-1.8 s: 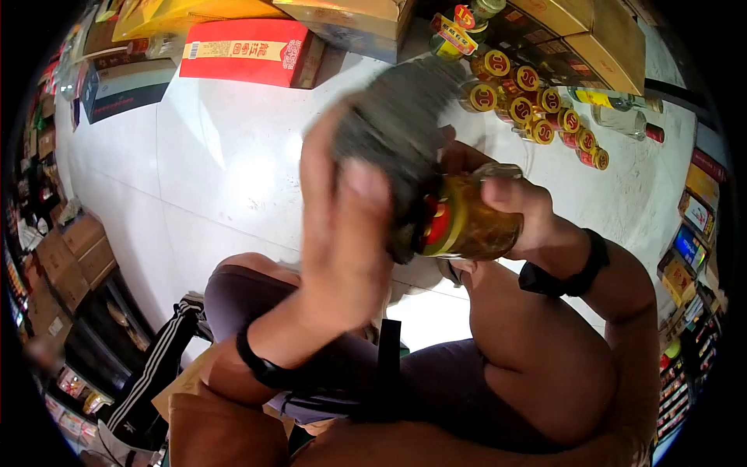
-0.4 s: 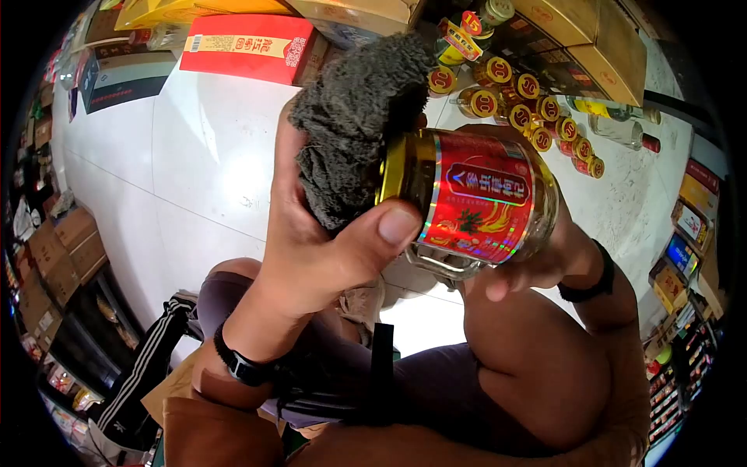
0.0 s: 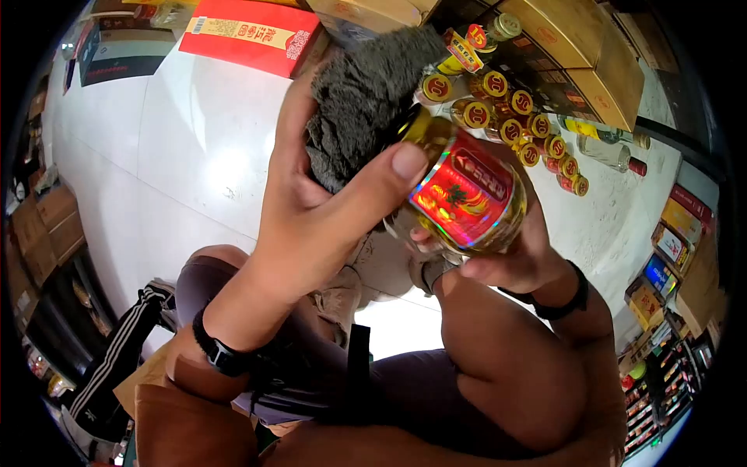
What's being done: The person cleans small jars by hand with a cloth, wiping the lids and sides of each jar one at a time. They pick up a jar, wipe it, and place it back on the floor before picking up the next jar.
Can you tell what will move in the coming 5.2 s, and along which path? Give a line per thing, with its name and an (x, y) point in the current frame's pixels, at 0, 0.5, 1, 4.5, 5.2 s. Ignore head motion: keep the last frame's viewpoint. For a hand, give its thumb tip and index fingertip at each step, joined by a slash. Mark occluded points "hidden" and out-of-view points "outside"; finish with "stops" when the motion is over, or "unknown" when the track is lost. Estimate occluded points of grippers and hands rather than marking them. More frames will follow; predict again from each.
dark gray cloth: (360, 103) (390, 111) hidden hidden hidden
small glass jar with gold lid and red label: (461, 187) (452, 204) (464, 216) (496, 228) (474, 216)
left hand: (419, 147)/(367, 60) (429, 161)/(372, 72) unknown
right hand: (464, 271)/(450, 141) (460, 269)/(450, 143) (469, 280)/(438, 147) (499, 303)/(472, 216) (476, 293)/(460, 168)

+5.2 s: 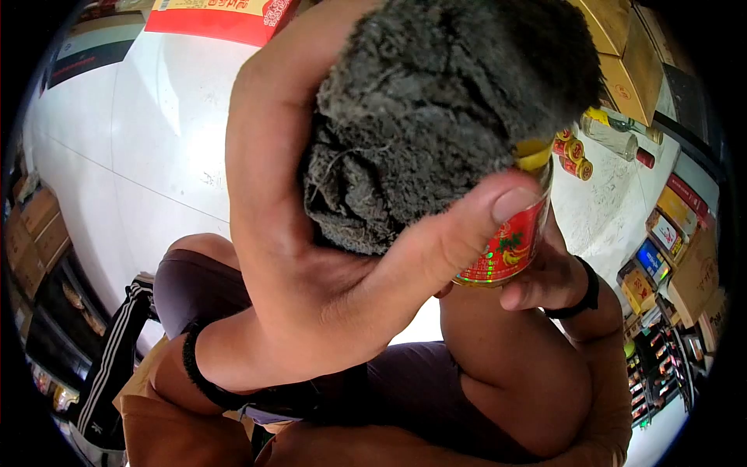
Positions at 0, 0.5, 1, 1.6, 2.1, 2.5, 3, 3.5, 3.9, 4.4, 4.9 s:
dark gray cloth: hidden (412, 102) (453, 136) (457, 170) (447, 176) (448, 182) (449, 189) hidden hidden hidden hidden
small glass jar with gold lid and red label: (504, 228) (489, 178) (511, 207) (499, 251) (496, 260) (504, 264) (499, 278) (493, 274) (491, 268) (488, 262) (480, 245)
right hand: (503, 321)/(485, 163) (429, 257)/(546, 123) (440, 297)/(565, 136) (458, 312)/(554, 138) (475, 316)/(559, 143) (488, 319)/(568, 158) (500, 321)/(578, 176) (506, 322)/(586, 189) (516, 317)/(584, 175) (519, 330)/(570, 174) (476, 276)/(527, 117)

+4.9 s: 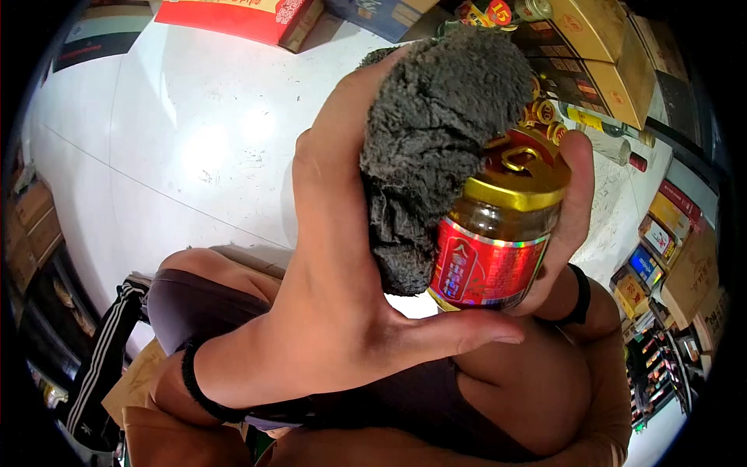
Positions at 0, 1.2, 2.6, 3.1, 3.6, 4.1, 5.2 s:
small glass jar with gold lid and red label: (498, 224) (498, 215) (505, 202) (503, 204) hidden hidden (515, 207)
right hand: (500, 248)/(535, 112) (550, 158)/(464, 91) (567, 140)/(503, 104) (525, 185)/(499, 99) unknown

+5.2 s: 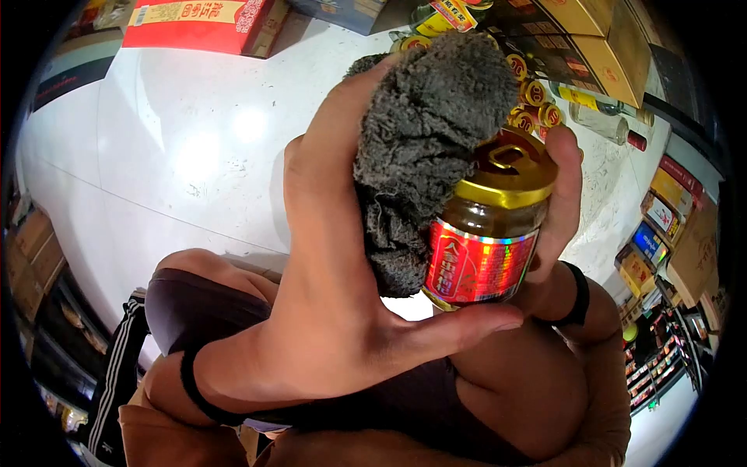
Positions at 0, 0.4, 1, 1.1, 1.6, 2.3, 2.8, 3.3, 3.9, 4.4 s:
dark gray cloth: hidden (416, 152) (370, 165) (360, 169) (370, 151) (331, 173) (308, 176) (322, 196) (309, 170) (241, 166)
small glass jar with gold lid and red label: (488, 222) (485, 229) (454, 215) (446, 213) (461, 216) (421, 243) (413, 201) (429, 243) (424, 208) (378, 226)
right hand: (436, 295)/(517, 119) (456, 330)/(515, 125) (397, 285)/(456, 152) (396, 277)/(474, 141) (416, 283)/(484, 87) (398, 303)/(430, 119) (390, 278)/(422, 97) (393, 333)/(427, 73) (383, 258)/(415, 91) (388, 277)/(345, 212)

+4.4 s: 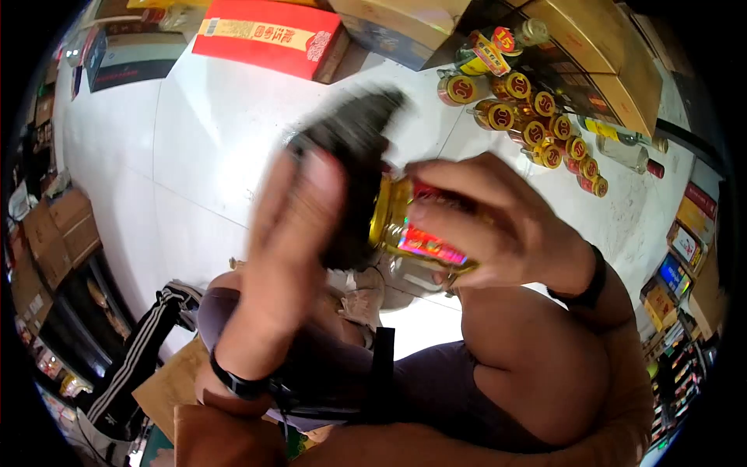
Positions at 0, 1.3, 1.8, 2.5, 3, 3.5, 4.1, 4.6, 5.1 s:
dark gray cloth: (350, 169) (329, 157) (272, 208) (296, 207) (298, 221) (301, 223) (398, 172) (320, 173) (297, 143)
small glass jar with gold lid and red label: (430, 224) (410, 181) (391, 128) (410, 118) (397, 105) stops
small glass jar with gold lid and red label: (459, 90) (459, 90) (459, 90) (459, 90) (459, 81) (458, 108) (477, 168) (382, 216) (368, 125)
left hand: (315, 146)/(352, 115) (347, 181)/(331, 127) (299, 221)/(265, 172) (324, 225)/(299, 178) (322, 236)/(304, 192) (276, 194)/(310, 176) (428, 234)/(378, 114) (286, 148)/(376, 170) (276, 149)/(283, 110)
right hand: (432, 268)/(417, 203) (421, 190)/(429, 179) (409, 112)/(405, 120) (426, 125)/(429, 112) (466, 100)/(450, 92) (454, 135)/(452, 81) (458, 212)/(452, 122) (406, 257)/(372, 125) (343, 183)/(338, 89)

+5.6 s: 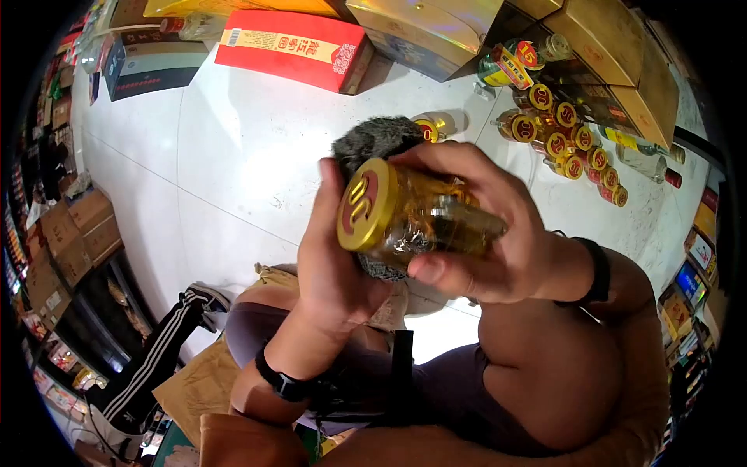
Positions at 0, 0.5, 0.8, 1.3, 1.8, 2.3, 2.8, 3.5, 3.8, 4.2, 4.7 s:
dark gray cloth: (376, 158) (402, 247) (345, 207) (304, 194) (323, 194) (333, 172) (370, 174) (374, 179) (349, 169) (372, 159) (377, 176)
small glass jar with gold lid and red label: (414, 214) (411, 177) (413, 197) (396, 201) (410, 221) (405, 212) (446, 202) (440, 187) (416, 165) (430, 211) (426, 240)
left hand: (306, 160)/(392, 140) (298, 185)/(396, 157) (298, 264)/(354, 142) (381, 234)/(299, 138) (271, 226)/(306, 129) (279, 200)/(332, 137) (355, 209)/(363, 146) (364, 178)/(400, 153) (327, 163)/(366, 144) (336, 154)/(369, 126) (370, 232)/(373, 161)
right hand: (414, 271)/(402, 150) (400, 221)/(395, 115) (407, 242)/(392, 140) (393, 249)/(385, 128) (414, 287)/(392, 143) (399, 269)/(387, 143) (453, 238)/(421, 136) (435, 227)/(423, 122) (394, 221)/(410, 113) (435, 228)/(412, 170) (422, 289)/(393, 208)

